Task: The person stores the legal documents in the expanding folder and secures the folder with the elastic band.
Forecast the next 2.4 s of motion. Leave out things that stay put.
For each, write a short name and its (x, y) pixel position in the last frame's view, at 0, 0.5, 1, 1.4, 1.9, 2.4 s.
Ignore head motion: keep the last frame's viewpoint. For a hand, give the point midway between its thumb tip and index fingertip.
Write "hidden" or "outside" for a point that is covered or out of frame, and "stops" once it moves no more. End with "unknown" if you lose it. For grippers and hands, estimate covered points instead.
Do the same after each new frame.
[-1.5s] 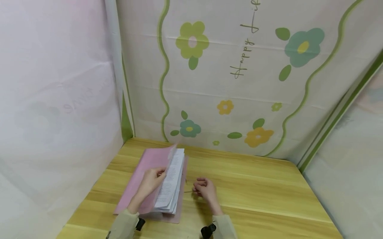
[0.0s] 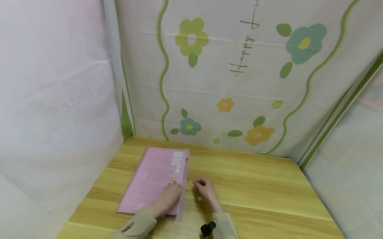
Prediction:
pink expanding folder: (156, 181) (156, 181) (158, 181) (169, 181) (177, 183) (176, 183)
left hand: (177, 194) (167, 189) (160, 187) (171, 187) (180, 189) (171, 188)

